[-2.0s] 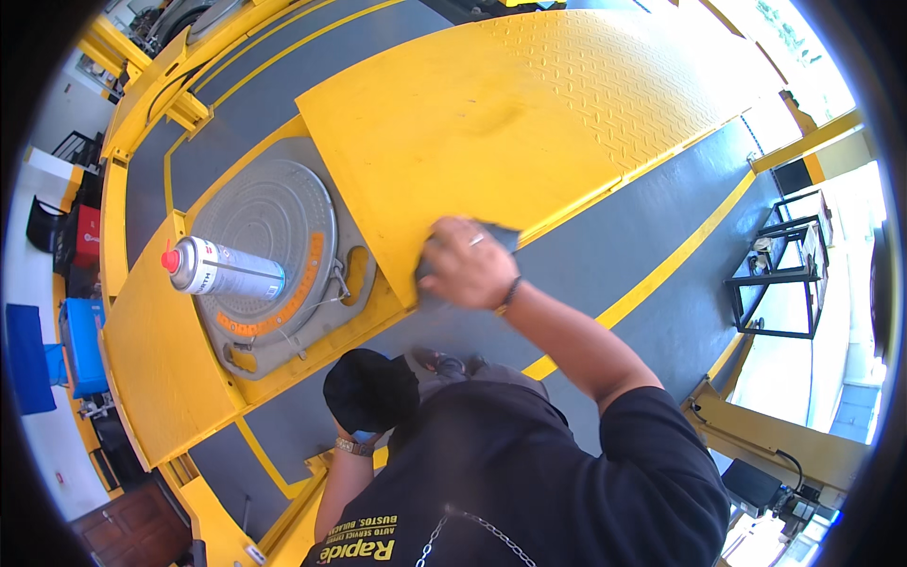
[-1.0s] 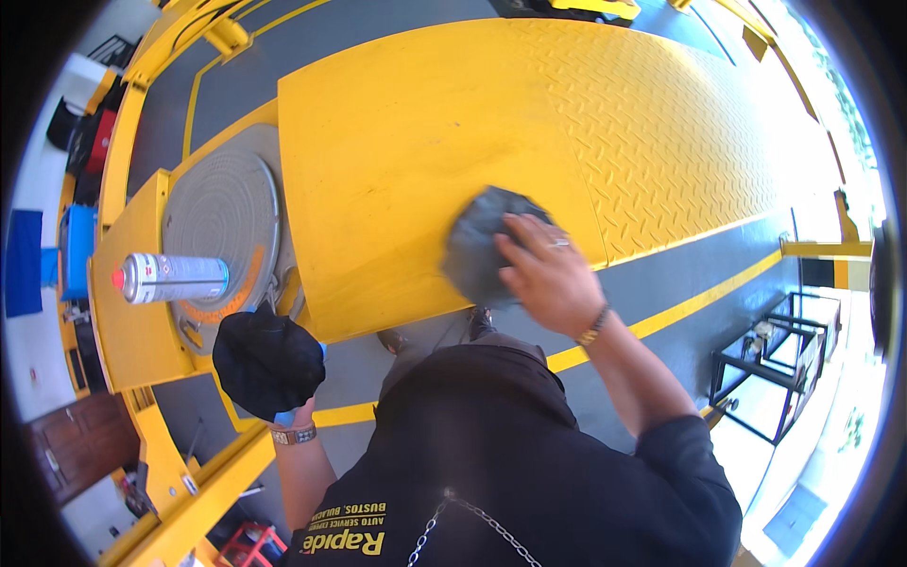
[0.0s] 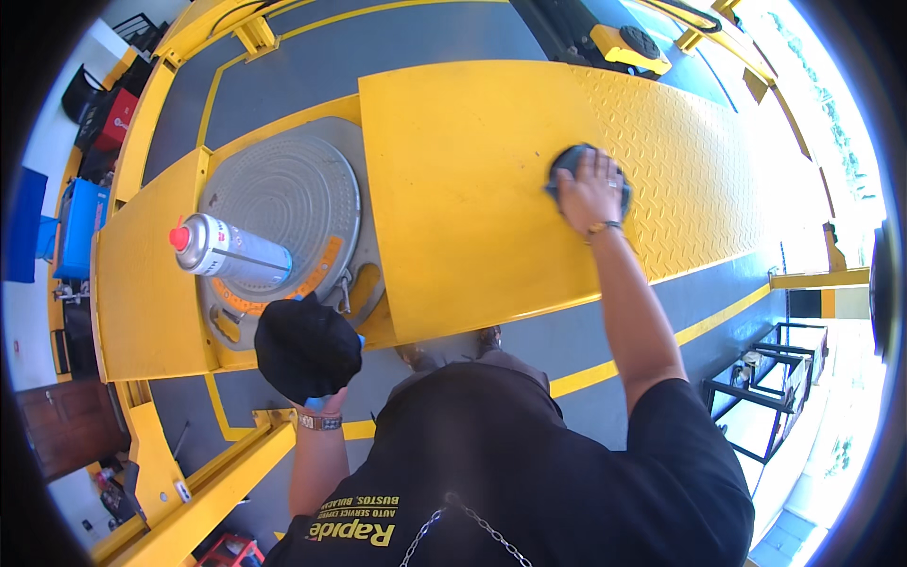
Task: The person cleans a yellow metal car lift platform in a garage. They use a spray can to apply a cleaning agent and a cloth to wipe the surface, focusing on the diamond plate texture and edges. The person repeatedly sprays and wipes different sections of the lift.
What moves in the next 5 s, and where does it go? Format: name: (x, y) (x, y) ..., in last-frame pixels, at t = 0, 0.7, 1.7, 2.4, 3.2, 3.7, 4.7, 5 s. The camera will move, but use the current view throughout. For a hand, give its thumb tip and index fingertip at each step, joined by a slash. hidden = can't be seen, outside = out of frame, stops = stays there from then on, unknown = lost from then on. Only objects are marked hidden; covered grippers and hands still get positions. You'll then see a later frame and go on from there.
black and gray cloth: (588, 184) (424, 182) (563, 99) (543, 81) (440, 229) (371, 102) (573, 262) (690, 219)
black and blue cloth: (308, 349) (294, 376) (320, 412) (335, 380) (423, 296) (423, 310) (352, 339) (404, 319)
left hand: (272, 336)/(291, 305) (265, 375)/(278, 346) (294, 406)/(303, 380) (323, 372)/(335, 344) (407, 319)/(402, 290) (415, 326)/(402, 290) (358, 364)/(349, 316) (408, 346)/(412, 313)
right hand: (548, 175)/(573, 149) (406, 188)/(416, 151) (533, 92)/(549, 74) (515, 67)/(525, 57) (432, 265)/(399, 230) (352, 106)/(354, 90) (567, 296)/(557, 256) (698, 232)/(683, 221)

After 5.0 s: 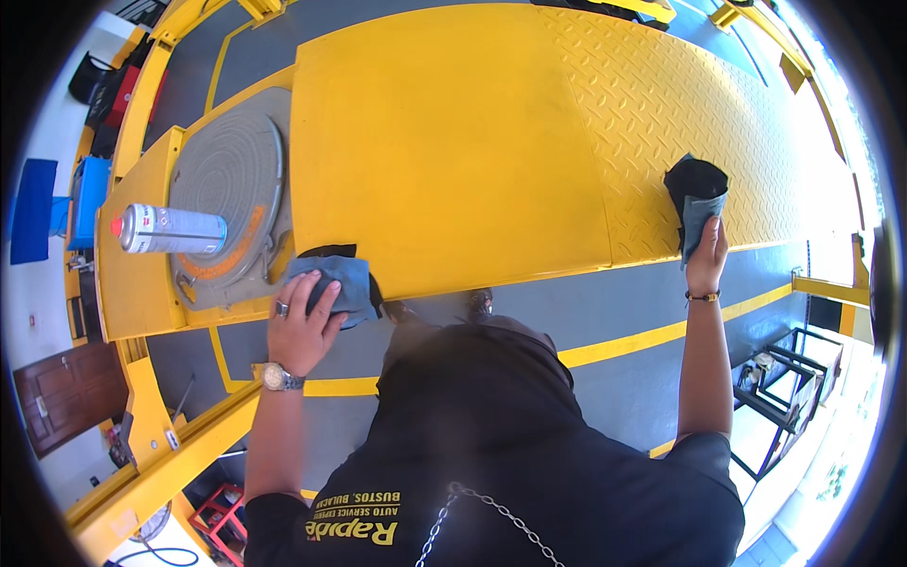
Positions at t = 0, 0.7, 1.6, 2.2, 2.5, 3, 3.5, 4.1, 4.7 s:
black and gray cloth: (697, 201) (701, 198) (704, 202) (699, 204) (696, 209) (696, 213) (694, 210) (610, 191) (640, 212)
black and blue cloth: (333, 285) (593, 234) (578, 199) (561, 169) (318, 161) (475, 127) (560, 111) (379, 111) (317, 102)
left hand: (339, 313)/(336, 280) (597, 277)/(606, 222) (601, 222)/(593, 167) (580, 174)/(564, 126) (340, 142)/(305, 125) (495, 119)/(472, 84) (579, 110)/(556, 72) (415, 103)/(387, 75) (335, 83)/(309, 73)
right hand: (705, 218)/(689, 202) (716, 212)/(700, 199) (728, 220)/(712, 205) (724, 224)/(705, 209) (718, 231)/(699, 218) (710, 232)/(693, 217) (709, 232)/(691, 215) (620, 204)/(622, 189) (652, 233)/(643, 208)

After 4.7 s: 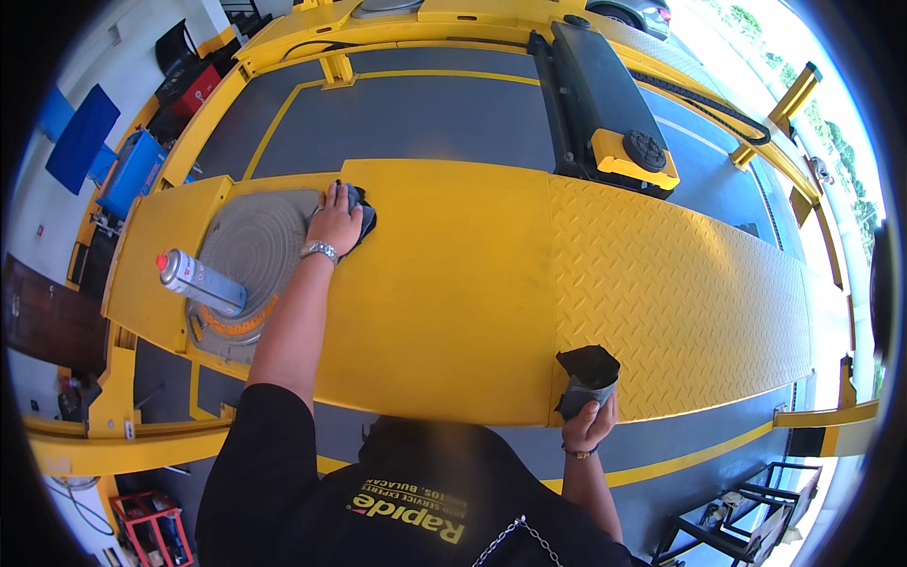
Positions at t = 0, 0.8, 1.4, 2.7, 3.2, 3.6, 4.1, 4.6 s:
black and gray cloth: (587, 380) (564, 376) (576, 384) (579, 385) (594, 379) (570, 376) (579, 360) (591, 366)
black and blue cloth: (347, 217) (448, 182) (371, 173) (529, 234) (383, 285) (406, 338) (452, 375) (453, 434)
left hand: (365, 206)/(348, 186) (478, 177)/(462, 156) (389, 161)/(375, 159) (558, 248)/(551, 217) (413, 302)/(399, 263) (430, 366)/(429, 324) (456, 399)/(468, 361) (445, 433)/(458, 428)
right hand: (591, 400)/(593, 375) (569, 393)/(574, 376) (580, 404)/(581, 393) (589, 411)/(596, 376) (606, 410)/(605, 373) (575, 400)/(575, 382) (595, 376)/(580, 368) (613, 373)/(595, 383)

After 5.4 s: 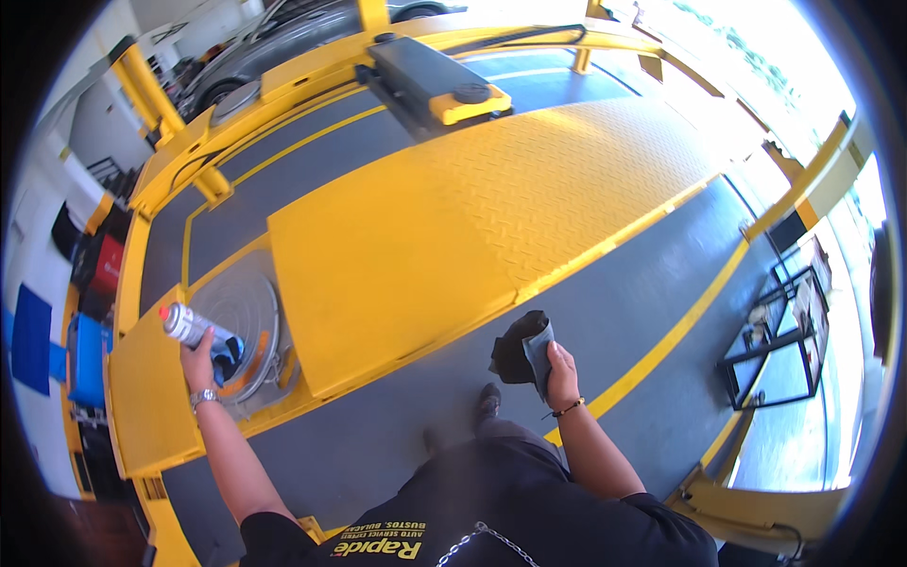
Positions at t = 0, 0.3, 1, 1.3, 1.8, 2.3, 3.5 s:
spray can with red nozzle: (203, 333) (283, 292) (687, 226) (707, 213) (730, 137) (695, 119) (698, 121)
black and gray cloth: (523, 353) (600, 391) (700, 340) (709, 305) (730, 292) (752, 231) (740, 154)
black and blue cloth: (225, 359) (294, 339) (645, 287) (685, 261) (716, 170) (679, 145) (718, 166)
left hand: (208, 330)/(196, 324) (283, 300)/(262, 283) (653, 272)/(635, 234) (693, 260)/(685, 235) (716, 169)/(699, 146) (678, 129)/(666, 121) (717, 160)/(710, 157)
right hand: (552, 341)/(532, 345) (627, 385)/(610, 375) (699, 333)/(688, 323) (719, 300)/(707, 289) (740, 291)/(732, 278) (759, 230)/(752, 219) (743, 160)/(738, 151)

